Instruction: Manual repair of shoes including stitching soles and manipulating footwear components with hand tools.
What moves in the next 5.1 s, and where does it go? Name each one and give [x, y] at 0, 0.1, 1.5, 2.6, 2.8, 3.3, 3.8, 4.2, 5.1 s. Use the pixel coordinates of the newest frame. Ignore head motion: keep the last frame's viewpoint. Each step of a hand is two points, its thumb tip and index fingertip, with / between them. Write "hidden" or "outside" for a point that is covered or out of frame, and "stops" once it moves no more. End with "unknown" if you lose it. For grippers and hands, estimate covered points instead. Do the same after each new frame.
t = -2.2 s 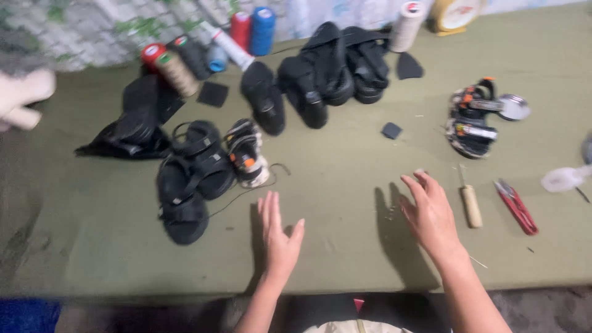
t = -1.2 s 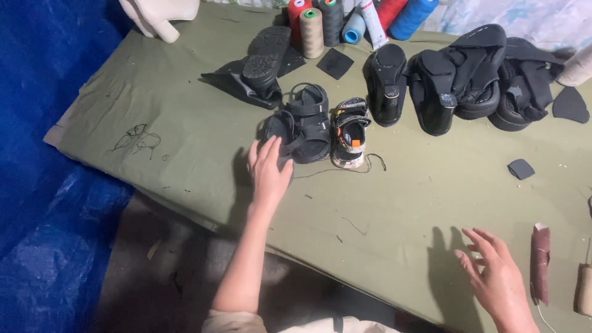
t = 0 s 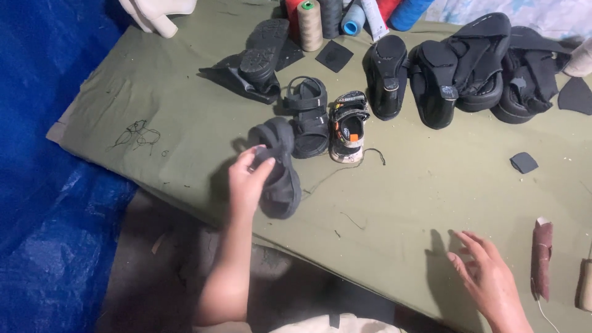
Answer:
black strap sandal: [277, 168] [282, 176] [450, 238] [450, 238] [425, 220] [413, 204] [428, 206] [412, 203] [410, 203]
wooden-handled awl: [586, 279] [586, 279] [586, 279] [586, 279] [586, 279] [586, 279] [586, 279] [586, 279] [560, 270]
black stitching thread: [344, 168] [348, 174] [436, 205] [438, 205] [514, 251] [515, 281] [527, 292] [486, 280] [486, 280]
left hand: [271, 161]/[266, 148] [281, 169]/[279, 161] [429, 218]/[425, 212] [413, 216]/[412, 210] [400, 205]/[396, 201] [409, 196]/[393, 178] [450, 217]/[454, 199] [431, 230]/[447, 192] [407, 223]/[441, 204]
right hand: [451, 257]/[453, 235] [450, 259]/[453, 237] [511, 259]/[510, 250] [539, 257]/[534, 259] [559, 262]/[560, 266] [564, 282]/[561, 274] [577, 301]/[563, 289] [487, 305]/[485, 283] [565, 273]/[573, 257]

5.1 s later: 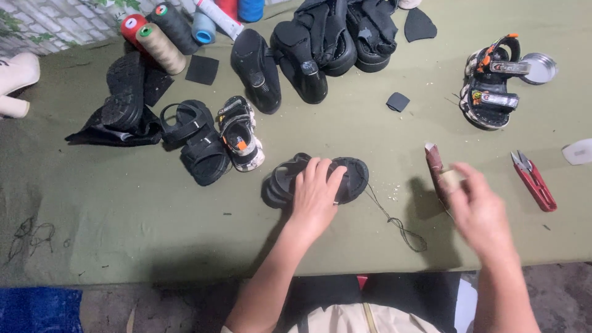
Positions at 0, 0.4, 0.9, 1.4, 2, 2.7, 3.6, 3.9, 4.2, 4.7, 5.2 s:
black strap sandal: [316, 182] [315, 182] [314, 185] [318, 188] [318, 193] [326, 198] [329, 198] [330, 198] [331, 199] [328, 196] [326, 197]
wooden-handled awl: [450, 183] [370, 193] [368, 191] [371, 192] [365, 191] [380, 195] [380, 196] [384, 198] [384, 200] [382, 196] [379, 195]
left hand: [323, 200]/[341, 172] [330, 204]/[340, 171] [334, 203]/[340, 171] [346, 197]/[338, 161] [345, 196]/[332, 162] [352, 205]/[352, 178] [348, 184]/[358, 180] [347, 187]/[359, 182] [348, 188]/[361, 183] [346, 185]/[355, 177] [351, 207]/[354, 176]
right hand: [450, 186]/[453, 168] [377, 209]/[375, 187] [372, 206]/[370, 185] [376, 204]/[375, 185] [366, 202]/[362, 183] [383, 211]/[380, 191] [383, 214]/[378, 192] [388, 215]/[385, 194] [389, 216]/[384, 196] [385, 215]/[382, 194] [381, 207]/[378, 190]

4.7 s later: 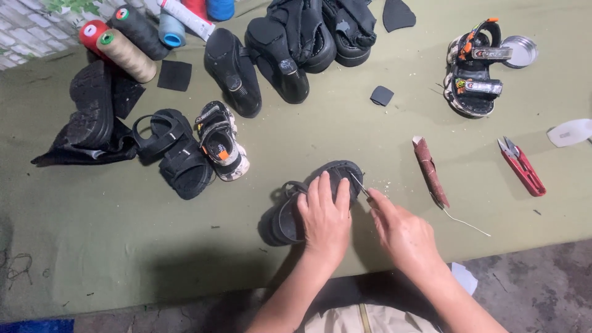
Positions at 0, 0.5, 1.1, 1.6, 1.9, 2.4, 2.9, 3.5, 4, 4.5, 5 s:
wooden-handled awl: [372, 198] [368, 197] [385, 200] [401, 204] [373, 198] [372, 199] [374, 199] [372, 198] [377, 195] stops
left hand: [335, 190]/[343, 181] [342, 210]/[342, 179] [340, 207]/[333, 172] [343, 205]/[334, 177] [341, 200]/[342, 181] [341, 197]/[346, 186] [341, 197]/[346, 186] [341, 197]/[345, 187] [343, 198]/[344, 188] [345, 199]/[345, 188] [342, 193]/[345, 188]
right hand: [377, 216]/[372, 194] [372, 209]/[367, 190] [392, 203]/[386, 186] [404, 207]/[399, 200] [377, 208]/[373, 192] [375, 207]/[370, 190] [377, 208]/[374, 192] [373, 208]/[368, 192] [389, 213]/[375, 198] [386, 213]/[373, 197] [389, 210]/[379, 196]

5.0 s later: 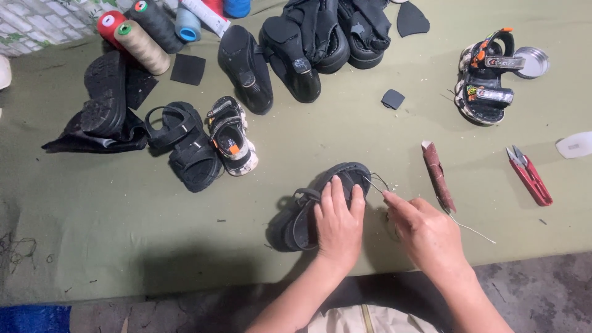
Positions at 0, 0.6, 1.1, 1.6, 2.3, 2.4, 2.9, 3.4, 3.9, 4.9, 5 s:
wooden-handled awl: [388, 200] [383, 197] [387, 199] [398, 193] [431, 196] [423, 203] [403, 182] [384, 184] [377, 199] stops
black stitching thread: [381, 179] [381, 179] [381, 179] [379, 163] [369, 158] stops
left hand: [352, 193]/[356, 187] [350, 194]/[356, 189] [353, 194]/[356, 188] [346, 206]/[337, 173] [347, 206]/[338, 173] [349, 204]/[336, 174] [346, 208]/[340, 181] [347, 210]/[340, 180] [346, 207]/[340, 180] [342, 199]/[340, 179] [342, 200]/[340, 178]
right hand: [397, 212]/[388, 197] [390, 212]/[381, 195] [391, 211]/[387, 194] [403, 202]/[387, 189] [424, 220]/[423, 176] [417, 242]/[409, 182] [388, 183]/[390, 168] [369, 186]/[370, 172] [361, 194]/[357, 183] stops

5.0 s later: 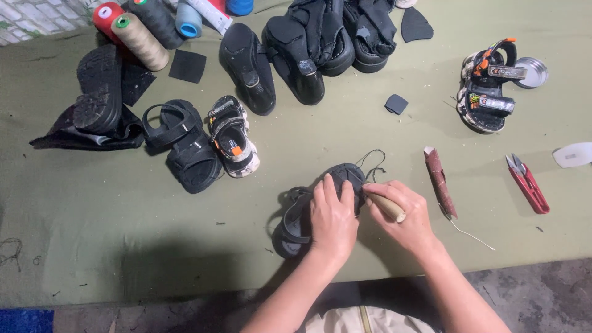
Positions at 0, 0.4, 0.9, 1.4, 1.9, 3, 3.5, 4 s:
wooden-handled awl: [384, 204] [384, 206] [387, 202] [400, 184] [398, 185] [374, 172] [387, 173] [386, 207]
right hand: [369, 199]/[364, 189] [371, 201]/[364, 190] [372, 197]/[368, 186] [383, 182]/[386, 172] [378, 182]/[386, 174] [360, 170]/[364, 164] [367, 175]/[370, 166] [369, 201]/[366, 191]

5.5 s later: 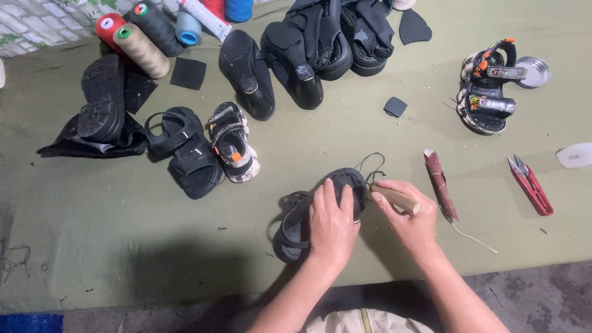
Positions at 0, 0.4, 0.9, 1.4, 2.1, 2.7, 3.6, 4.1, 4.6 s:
wooden-handled awl: [393, 198] [391, 199] [390, 195] [376, 183] [389, 190] stops
right hand: [373, 195]/[379, 184] [370, 196]/[374, 186] [371, 193]/[376, 183] [363, 184]/[364, 177] [370, 189]/[375, 181] stops

